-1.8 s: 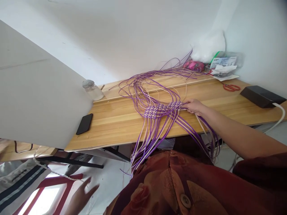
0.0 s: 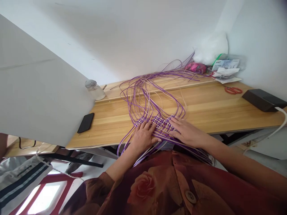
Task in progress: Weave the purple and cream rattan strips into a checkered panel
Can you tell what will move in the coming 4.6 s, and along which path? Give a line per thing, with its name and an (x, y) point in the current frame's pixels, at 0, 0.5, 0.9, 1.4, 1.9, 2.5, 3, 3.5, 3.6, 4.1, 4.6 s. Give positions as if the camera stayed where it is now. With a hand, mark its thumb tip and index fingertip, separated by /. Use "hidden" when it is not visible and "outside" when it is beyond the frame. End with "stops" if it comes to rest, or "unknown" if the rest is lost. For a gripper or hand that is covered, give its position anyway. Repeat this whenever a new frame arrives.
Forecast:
left hand: (160, 138)/(156, 123) (165, 140)/(160, 124) (167, 142)/(161, 125) (151, 137)/(148, 122) (157, 133)/(155, 128) (164, 137)/(158, 122) (165, 137)/(158, 122) (162, 144)/(154, 120) (160, 145)/(153, 121) (164, 144)/(161, 126) (163, 137)/(161, 126)
right hand: (172, 130)/(169, 119) (173, 125)/(170, 119) (165, 128)/(163, 119) (161, 134)/(159, 120) (168, 124)/(162, 119) (178, 117)/(173, 116) (172, 126)/(168, 121) (168, 140)/(162, 123) (167, 139)/(162, 123) (167, 140)/(161, 124) (182, 116)/(175, 117)

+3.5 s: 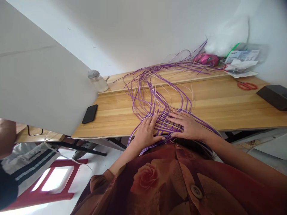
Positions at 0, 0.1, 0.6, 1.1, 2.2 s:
left hand: (166, 138)/(159, 114) (165, 139)/(158, 115) (169, 139)/(166, 120) (168, 132)/(166, 121) (164, 127)/(165, 120)
right hand: (172, 134)/(167, 118) (172, 134)/(167, 118) (172, 135)/(166, 119) (190, 111)/(182, 112) (184, 134)/(187, 136)

